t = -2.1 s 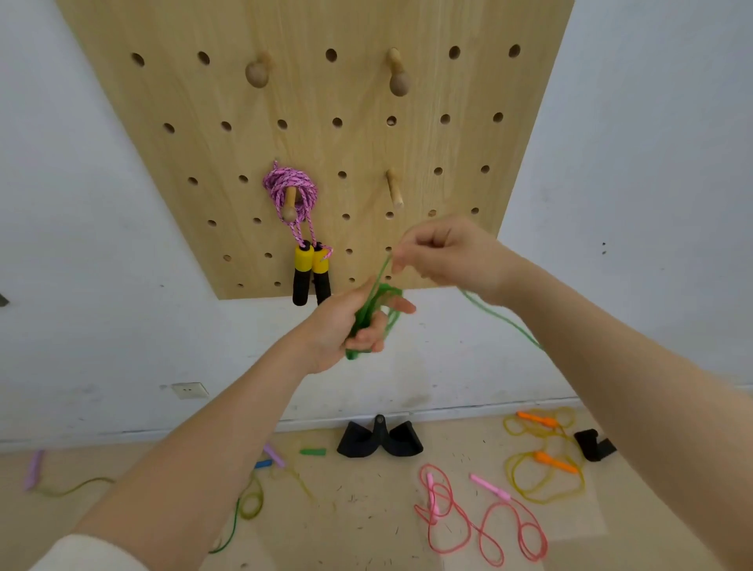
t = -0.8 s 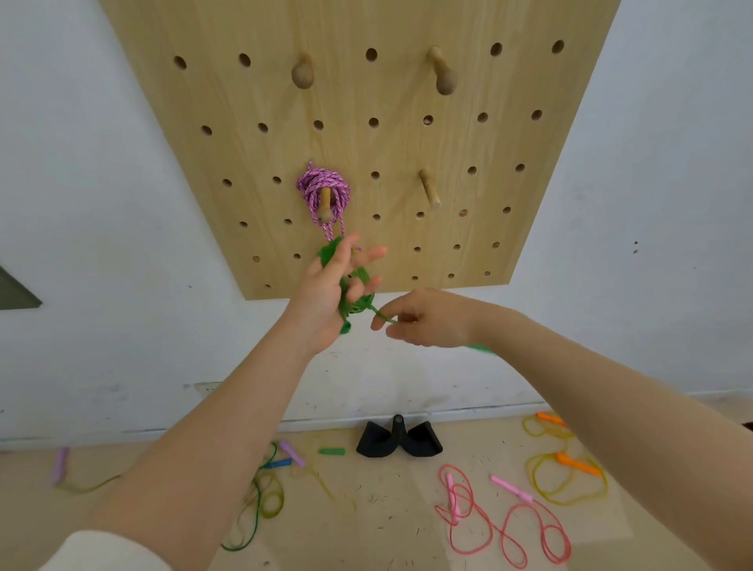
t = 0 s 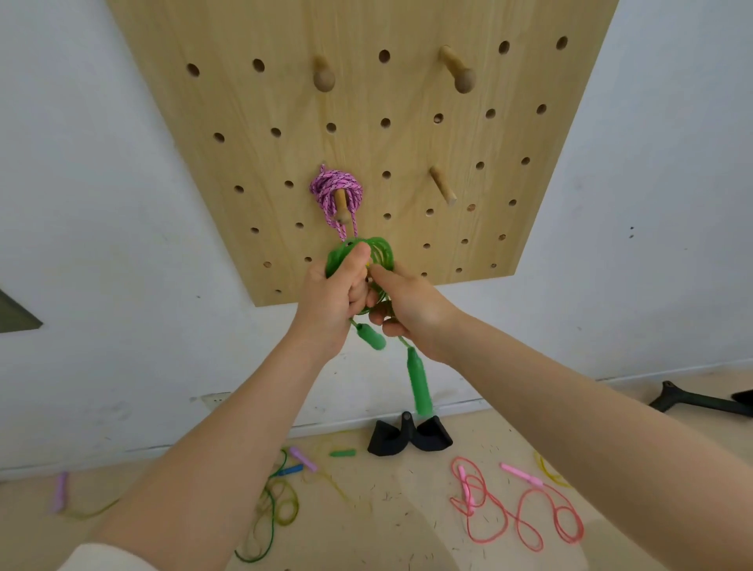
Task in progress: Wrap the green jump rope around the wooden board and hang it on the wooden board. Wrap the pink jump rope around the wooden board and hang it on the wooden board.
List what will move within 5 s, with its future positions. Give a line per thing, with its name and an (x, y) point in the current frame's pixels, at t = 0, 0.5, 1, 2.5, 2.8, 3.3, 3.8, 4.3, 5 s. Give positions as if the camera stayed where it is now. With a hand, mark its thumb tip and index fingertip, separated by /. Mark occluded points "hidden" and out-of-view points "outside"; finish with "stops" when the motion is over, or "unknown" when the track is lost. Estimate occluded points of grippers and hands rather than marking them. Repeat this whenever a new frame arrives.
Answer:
green jump rope: (367, 265) (334, 284) (370, 330) (463, 77) (447, 60) (448, 59) (447, 85) stops
left hand: (363, 239)/(347, 285) (317, 250)/(340, 246) (372, 281)/(378, 316) (446, 62)/(450, 42) (432, 47)/(424, 41) (439, 76)/(427, 47) (439, 124)/(411, 58) (437, 359)/(412, 321) (450, 481)/(453, 478)
right hand: (366, 270)/(362, 284) (381, 325)/(391, 325) (366, 314)/(378, 290) (474, 63)/(477, 51) (461, 52)/(469, 49) (461, 83)/(462, 75) (465, 105)/(491, 50) (492, 345)/(491, 335) (498, 482)/(495, 480)

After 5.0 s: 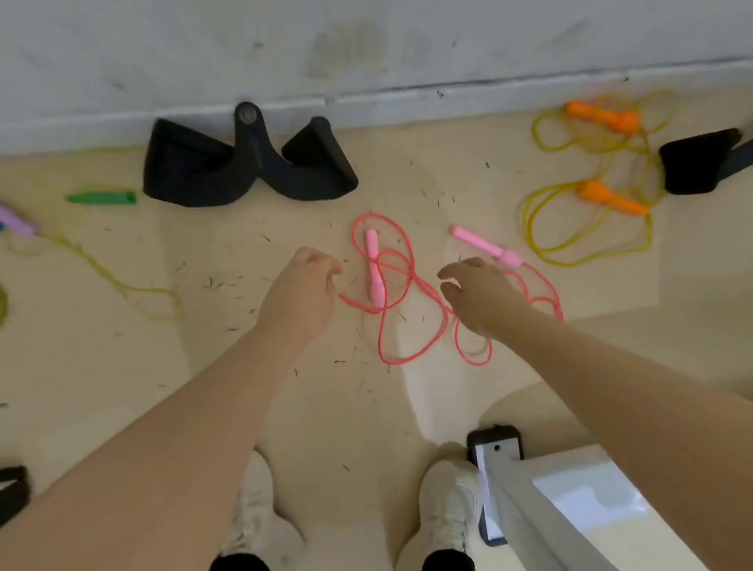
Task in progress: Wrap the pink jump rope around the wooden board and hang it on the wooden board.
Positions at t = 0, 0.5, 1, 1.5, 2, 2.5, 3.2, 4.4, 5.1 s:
pink jump rope: (429, 288) (432, 284) (544, 277) hidden hidden hidden hidden hidden hidden
left hand: (322, 276)/(336, 266) (375, 294)/(388, 290) (440, 254)/(451, 249) unknown
right hand: (443, 278)/(438, 270) (436, 303)/(426, 297) (416, 288)/(382, 244) unknown

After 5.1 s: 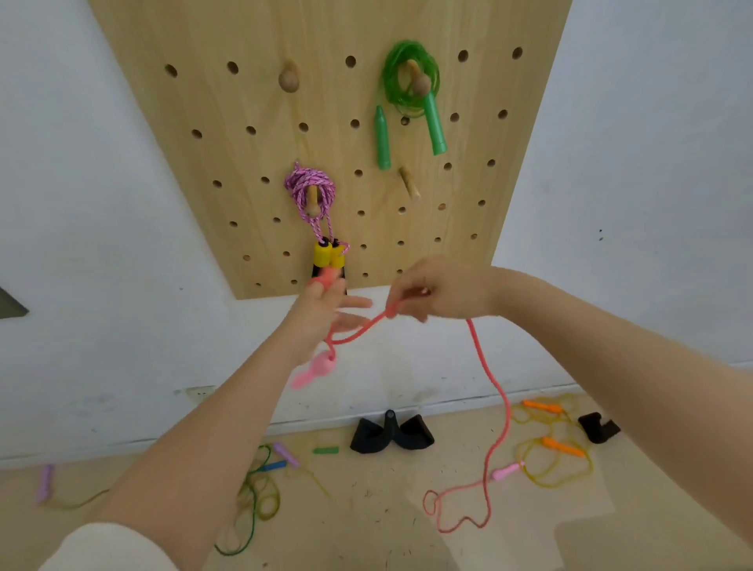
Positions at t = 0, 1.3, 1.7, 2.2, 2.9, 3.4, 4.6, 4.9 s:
pink jump rope: (347, 330) (410, 238) (412, 261) (447, 261) (450, 298) (438, 267) (412, 268) (288, 261)
left hand: (344, 273)/(346, 279) (396, 206)/(429, 193) (448, 225)/(419, 220) (447, 221)/(493, 231) (453, 245)/(471, 268) (431, 226)/(437, 241) (382, 222)/(396, 247) (257, 229)/(281, 245)
right hand: (398, 305)/(386, 313) (455, 227)/(445, 253) (435, 300)/(437, 308) (462, 235)/(467, 261) (456, 277)/(463, 279) (445, 267)/(458, 288) (406, 260)/(401, 274) (380, 299)/(366, 304)

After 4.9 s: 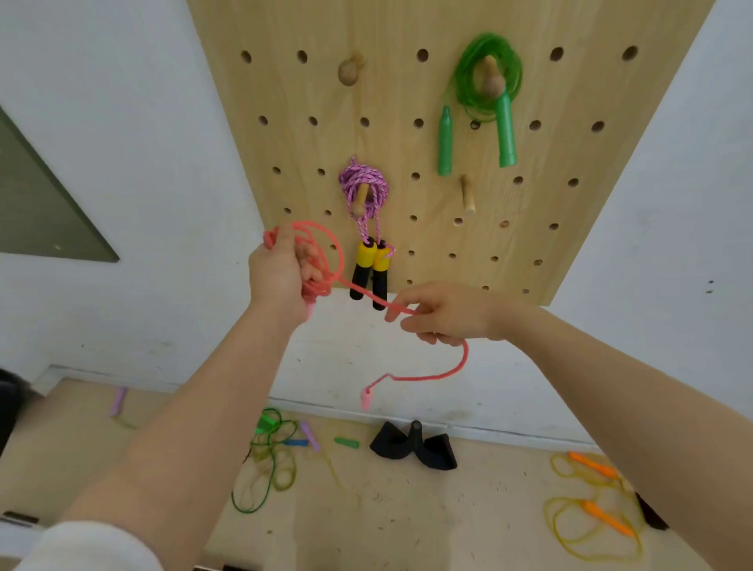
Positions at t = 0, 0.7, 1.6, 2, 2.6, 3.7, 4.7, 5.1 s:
pink jump rope: (312, 261) (326, 295) (301, 266) (331, 309) (302, 263) (300, 248) (291, 259) (302, 267)
left hand: (290, 224)/(308, 245) (317, 227)/(318, 267) (299, 230)/(300, 231) (310, 252)/(323, 292) (287, 236)/(286, 256) (280, 222)/(285, 219) (272, 218)/(290, 225) (281, 223)/(306, 232)
right hand: (400, 319)/(386, 321) (302, 258)/(334, 262) (318, 341)/(317, 313) (341, 223)/(352, 238) (330, 274)/(327, 278) (379, 317)/(368, 302) (282, 220)/(337, 194) (268, 239)/(285, 238)

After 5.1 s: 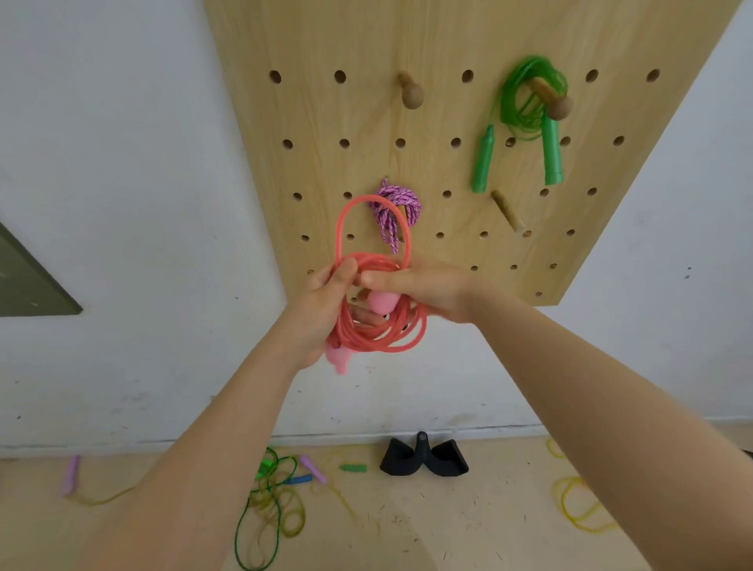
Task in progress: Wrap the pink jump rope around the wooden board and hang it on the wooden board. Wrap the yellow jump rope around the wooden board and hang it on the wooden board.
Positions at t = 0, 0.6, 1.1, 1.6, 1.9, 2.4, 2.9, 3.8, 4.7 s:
pink jump rope: (379, 304) (404, 294) (416, 272) (440, 196) (424, 107) (399, 102) (400, 114) stops
left hand: (355, 259)/(378, 266) (398, 258)/(408, 257) (412, 237)/(422, 236) (441, 189)/(438, 177) (401, 84)/(403, 71) (388, 84)/(369, 39) (396, 125)/(350, 59) (442, 415)/(442, 420) (548, 459)/(547, 459)
right hand: (352, 279)/(350, 274) (391, 285)/(387, 263) (413, 236)/(410, 245) (456, 186)/(437, 170) (433, 77)/(431, 59) (427, 87)/(417, 52) (418, 129)/(444, 60) (495, 419)/(493, 430) (599, 498)/(596, 489)

